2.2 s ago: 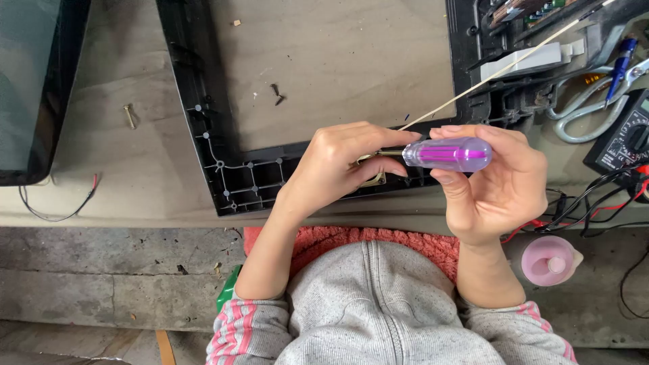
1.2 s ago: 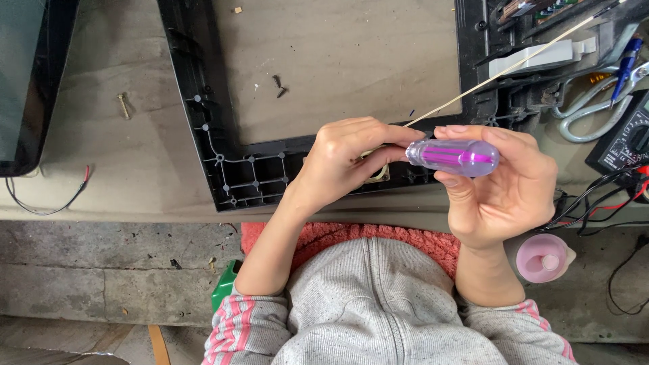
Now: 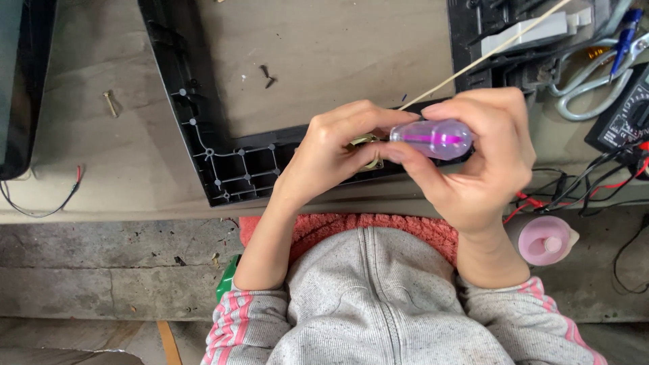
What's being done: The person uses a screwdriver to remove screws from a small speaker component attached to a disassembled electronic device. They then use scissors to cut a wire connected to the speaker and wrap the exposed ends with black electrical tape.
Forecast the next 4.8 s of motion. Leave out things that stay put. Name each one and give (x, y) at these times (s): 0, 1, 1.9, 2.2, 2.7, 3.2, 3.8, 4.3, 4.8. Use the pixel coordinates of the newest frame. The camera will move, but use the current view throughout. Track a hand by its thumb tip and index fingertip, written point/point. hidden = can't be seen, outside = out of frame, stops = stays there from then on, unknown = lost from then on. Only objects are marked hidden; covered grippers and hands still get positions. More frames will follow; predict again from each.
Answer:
purple-handled screwdriver: (421, 138) (441, 149) (431, 111) (464, 116) (425, 112) (432, 93) (446, 107) (436, 140) (396, 125)
left hand: (399, 147)/(412, 115) (378, 131)/(400, 142) (373, 128)/(380, 124) (404, 131)/(375, 135) (376, 131)/(390, 131) (391, 129)/(375, 135) (390, 130)/(381, 137) (387, 138)/(385, 143) (381, 139)/(385, 136)
right hand: (384, 144)/(436, 109) (379, 154)/(388, 155) (398, 115)/(380, 106) (420, 99)/(410, 149) (412, 143)/(381, 159) (398, 91)/(388, 119) (417, 84)/(394, 111) (399, 175)/(425, 171) (374, 141)/(418, 101)

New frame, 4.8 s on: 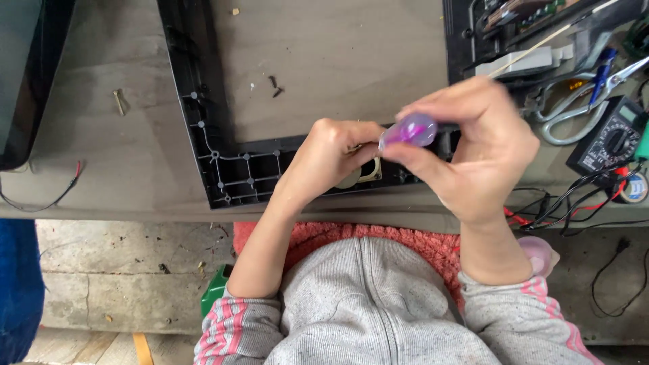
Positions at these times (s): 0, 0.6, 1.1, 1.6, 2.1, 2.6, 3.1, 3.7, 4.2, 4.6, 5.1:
purple-handled screwdriver: (406, 133) (416, 134) (416, 135) (418, 132) (429, 134) (411, 124) (416, 129) (414, 128) (410, 135) (420, 130) (415, 130)
left hand: (385, 149)/(389, 147) (397, 147)/(384, 144) (393, 148)/(382, 145) (391, 146)/(376, 144) (399, 143)/(391, 141) (397, 141)/(382, 139) (400, 146)/(389, 135) (392, 141)/(393, 141) (392, 149)/(386, 138) (393, 141)/(392, 134) (402, 146)/(393, 136)
right hand: (385, 146)/(426, 113) (434, 135)/(403, 121) (416, 151)/(419, 116) (400, 152)/(424, 94) (395, 167)/(414, 98) (392, 159)/(405, 97) (388, 150)/(401, 97) (399, 148)/(397, 103) (384, 157)/(395, 106) (388, 158)/(406, 95) (405, 143)/(411, 107)

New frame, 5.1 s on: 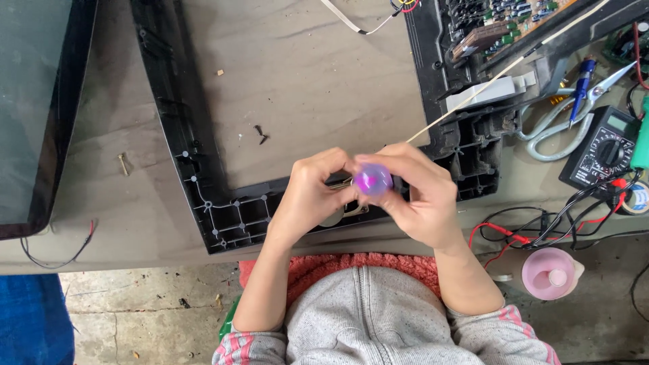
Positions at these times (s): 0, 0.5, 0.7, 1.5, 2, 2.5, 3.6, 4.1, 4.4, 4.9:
purple-handled screwdriver: (370, 180) (388, 174) (412, 172) (459, 142) (473, 139) (448, 182) (417, 218) (414, 218) (407, 230) (385, 223)
small black screw: hidden hidden hidden (342, 179) (241, 141) hidden (250, 149) stops
left hand: (370, 188)/(359, 181) (369, 185)/(367, 178) (361, 173)/(377, 172) (342, 184)/(344, 163) (236, 158)/(239, 140) (242, 149)/(245, 134) (375, 219)/(384, 204) (374, 220)/(384, 205) (374, 221)/(381, 211) (369, 228)/(369, 215)
right hand: (362, 193)/(364, 159) (376, 186)/(374, 154) (401, 183)/(396, 148) (463, 151)/(465, 120) (478, 140)/(484, 122) (429, 187)/(442, 172) (391, 221)/(416, 202) (387, 222)/(415, 202) (377, 233)/(401, 211) (363, 227)/(373, 209)

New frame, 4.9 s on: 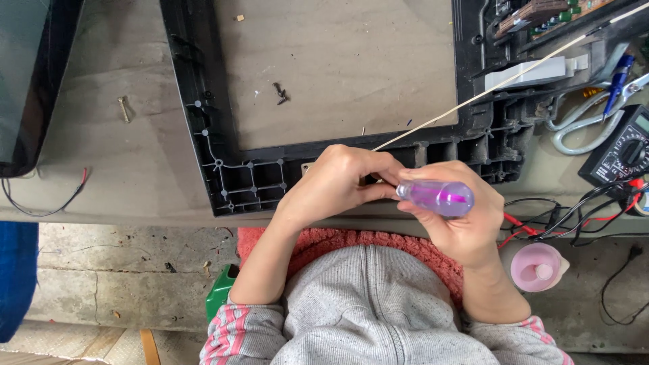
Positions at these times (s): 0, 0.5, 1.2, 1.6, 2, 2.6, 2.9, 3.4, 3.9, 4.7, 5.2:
purple-handled screwdriver: (426, 195) (429, 194) (422, 196) (422, 197) (414, 188) (419, 189) (420, 188) (421, 191) (427, 182) (526, 145) (536, 144)
small black screw: hidden hidden hidden hidden hidden hidden hidden hidden hidden (384, 170) (335, 148)
left hand: (402, 200)/(405, 186) (403, 193)/(396, 194) (407, 195)/(388, 185) (406, 196)/(402, 186) (401, 191)/(400, 185) (407, 194)/(395, 185) (405, 193)/(403, 189) (403, 192)/(395, 185) (404, 189)/(403, 177) (383, 185)/(397, 157) (289, 110)/(286, 69)
right hand: (399, 197)/(414, 179) (418, 217)/(477, 159) (407, 212)/(450, 157) (398, 221)/(419, 170) (395, 218)/(424, 159) (398, 203)/(424, 162) (405, 209)/(428, 157) (389, 204)/(420, 157) (405, 195)/(433, 148) (554, 147)/(580, 112) (564, 141)/(580, 135)

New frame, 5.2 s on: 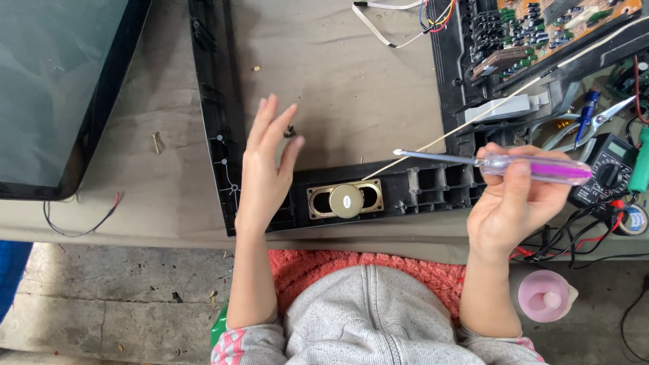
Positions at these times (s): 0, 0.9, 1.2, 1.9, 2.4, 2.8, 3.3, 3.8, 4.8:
purple-handled screwdriver: (499, 164) (499, 202) (493, 198) (484, 199) (517, 244) (427, 225) (396, 222) (411, 226) (433, 201)
small brass-framed speaker: (346, 200) (339, 155) (365, 167) (365, 173) (383, 195) (380, 204) (380, 186) (364, 187) (376, 197)
white speaker wire: (527, 86) (567, 82) (587, 76) (585, 70) (599, 72) (590, 77) (587, 80) (568, 85) (561, 107)
small black screw: (337, 172) (271, 143) stops
left hand: (297, 140)/(295, 108) (320, 141)/(366, 151) (340, 157)/(391, 157) (340, 161)/(389, 155) (357, 184)/(388, 167) (354, 191)/(381, 166) (352, 176)/(388, 163) (341, 171)/(376, 156) (357, 182)/(379, 170)
right hand: (518, 161)/(534, 156) (535, 207)/(543, 187) (527, 197)/(527, 179) (534, 189)/(520, 177) (473, 199)/(481, 199) (408, 185)/(409, 186) (389, 181)/(388, 192) (392, 188)/(395, 182) (408, 185)/(408, 186)

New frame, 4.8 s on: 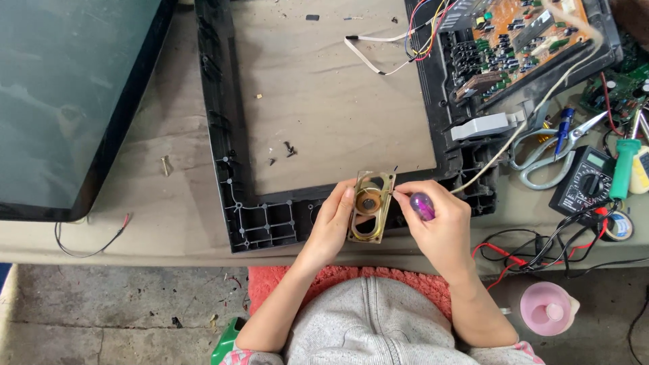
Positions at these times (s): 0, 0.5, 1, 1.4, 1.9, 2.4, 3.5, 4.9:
purple-handled screwdriver: (422, 207) (430, 199) (436, 205) (437, 197) (450, 202) (433, 237) (587, 126) hidden
white speaker wire: (527, 119) (533, 115) (526, 126) (510, 121) (517, 123) (500, 136) (534, 156) (526, 152)
gray metal scissors: (552, 153) (552, 153) (552, 153) (552, 153) (552, 153) (552, 153) (552, 153) (557, 176)
left hand: (352, 192)/(373, 181) (367, 206)/(360, 180) (392, 212)/(391, 189) (393, 202)/(387, 194) (361, 195)/(363, 188) (384, 238)/(379, 221) (384, 200)/(394, 192) (360, 190)/(369, 187)
right hand: (398, 193)/(398, 193) (403, 188)/(402, 186) (396, 197)/(400, 192) (401, 187)/(414, 185) (416, 186)/(433, 182) (391, 234)/(404, 230) (588, 102)/(636, 87) (555, 188)/(564, 187)

